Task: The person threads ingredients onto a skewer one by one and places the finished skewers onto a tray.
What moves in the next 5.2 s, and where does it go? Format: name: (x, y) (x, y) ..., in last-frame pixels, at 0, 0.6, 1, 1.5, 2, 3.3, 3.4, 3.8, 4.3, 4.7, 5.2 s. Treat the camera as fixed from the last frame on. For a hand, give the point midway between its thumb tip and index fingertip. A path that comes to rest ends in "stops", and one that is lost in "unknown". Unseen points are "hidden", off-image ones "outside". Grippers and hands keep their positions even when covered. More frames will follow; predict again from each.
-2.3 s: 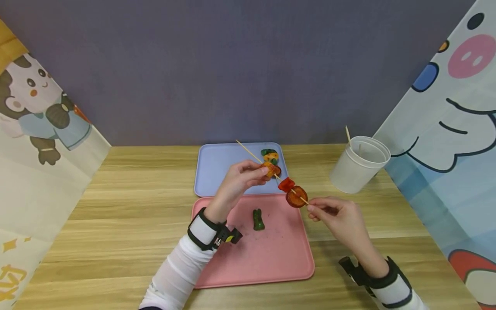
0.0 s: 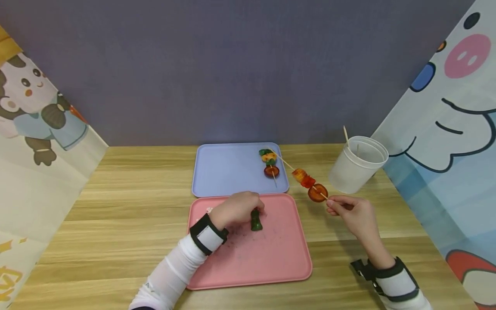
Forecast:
wooden skewer with mushroom and red pepper: (308, 182) (308, 181) (309, 181) (304, 179) (293, 182) (277, 188) stops
orange-yellow food chunk: (300, 176) (300, 175) (301, 175) (295, 172) (283, 175) (266, 180) stops
green pepper piece: (256, 220) (259, 221) (260, 220) (260, 190) (243, 166) (217, 148) (218, 149) (219, 150) stops
left hand: (259, 216) (257, 219) (256, 219) (257, 195) (241, 170) (216, 155) (218, 156) (219, 156) (220, 157) (222, 159) (218, 160)
right hand: (332, 202) (333, 202) (332, 201) (330, 200) (320, 203) (305, 207) stops

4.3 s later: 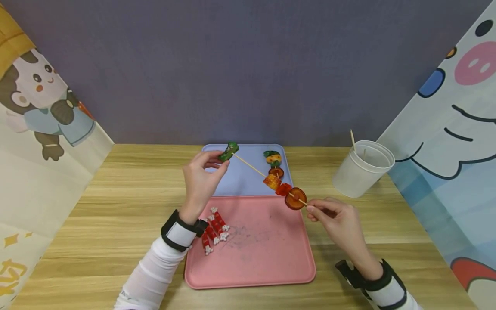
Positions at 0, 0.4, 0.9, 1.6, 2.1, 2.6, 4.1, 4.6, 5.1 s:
wooden skewer with mushroom and red pepper: (284, 189) (284, 189) (284, 189) (285, 189) (285, 189) (285, 188) (288, 184) (294, 187) (296, 186)
orange-yellow food chunk: (272, 182) (272, 181) (272, 181) (274, 182) (273, 181) (273, 181) (278, 178) (287, 183) (287, 182)
green pepper piece: (229, 152) (228, 153) (227, 152) (229, 153) (226, 151) (228, 153) (229, 149) (238, 158) (235, 156)
left hand: (227, 157) (229, 159) (225, 160) (226, 161) (226, 159) (227, 160) (229, 160) (236, 171) (235, 169)
right hand: (311, 208) (311, 208) (310, 206) (311, 206) (312, 206) (312, 205) (313, 199) (318, 197) (324, 196)

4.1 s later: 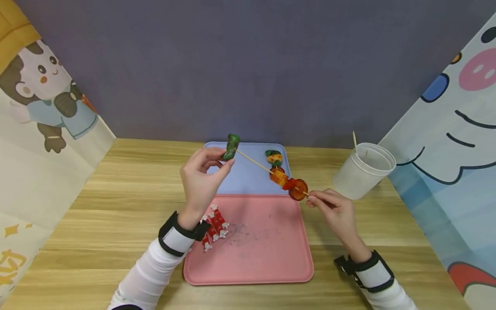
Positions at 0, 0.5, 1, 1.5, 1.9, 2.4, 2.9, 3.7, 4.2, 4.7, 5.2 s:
wooden skewer with mushroom and red pepper: (289, 183) (295, 187) (296, 186) (296, 185) (296, 186) (291, 185) (289, 188) (286, 192) (284, 192) (281, 192) (277, 192)
orange-yellow food chunk: (279, 177) (288, 183) (288, 181) (288, 181) (287, 182) (279, 178) (277, 181) (274, 186) (272, 185) (271, 184) (268, 183)
green pepper piece: (232, 147) (240, 156) (238, 154) (234, 153) (236, 154) (227, 147) (227, 149) (232, 155) (236, 158) (251, 166) (260, 174)
left hand: (231, 158) (239, 169) (238, 166) (233, 166) (233, 167) (225, 156) (222, 152) (230, 158) (236, 162) (250, 172) (258, 178)
right hand: (313, 199) (319, 197) (324, 196) (324, 196) (324, 196) (320, 201) (320, 210) (311, 215) (310, 214) (307, 214) (299, 217)

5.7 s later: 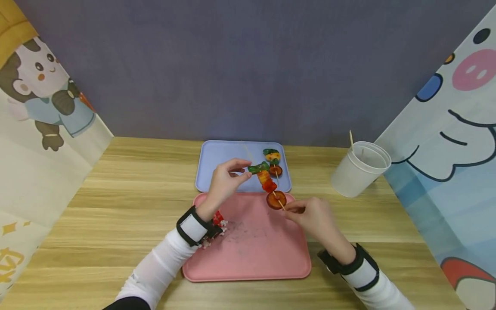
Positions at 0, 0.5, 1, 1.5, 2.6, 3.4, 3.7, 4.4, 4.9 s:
wooden skewer with mushroom and red pepper: (269, 186) (265, 172) (262, 167) (259, 170) (260, 172) (268, 166) stops
orange-yellow food chunk: (263, 177) (262, 164) stops
green pepper piece: (259, 168) (258, 158) stops
left hand: (252, 168) (217, 167) (196, 174) (191, 173) (193, 173) (217, 165) (224, 164) (237, 164) (241, 165)
right hand: (285, 214) (276, 194) (270, 188) (265, 191) (270, 184) (356, 158) (371, 157) (369, 152) (379, 148)

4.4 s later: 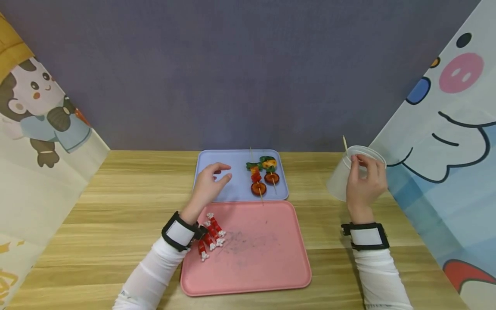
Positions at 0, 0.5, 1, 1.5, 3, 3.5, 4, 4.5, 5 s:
bare wooden skewer: (356, 159) (359, 160) (370, 162) (375, 166) (295, 171) (282, 156) (257, 160) (259, 166) (267, 164)
left hand: (232, 172) (236, 173) (240, 172) (250, 171) (275, 180) (273, 176) (269, 172) (271, 173) (268, 178)
right hand: (362, 156) (371, 152) (396, 155) (408, 165) (320, 162) (313, 164) (298, 193) (295, 202) (304, 199)

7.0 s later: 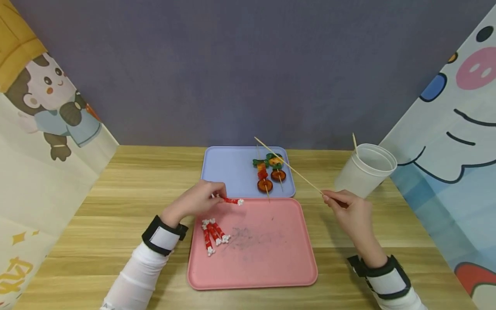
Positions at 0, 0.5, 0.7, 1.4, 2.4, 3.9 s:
bare wooden skewer: (289, 166) (275, 169) (270, 171) stops
red and white crab stick: (232, 201) (228, 171) (226, 159) (224, 142) (229, 141) (273, 175)
left hand: (224, 201) (223, 174) (220, 163) (217, 145) (224, 148) (269, 181)
right hand: (327, 196) (317, 196) (314, 197) (312, 198) (312, 200) (301, 205)

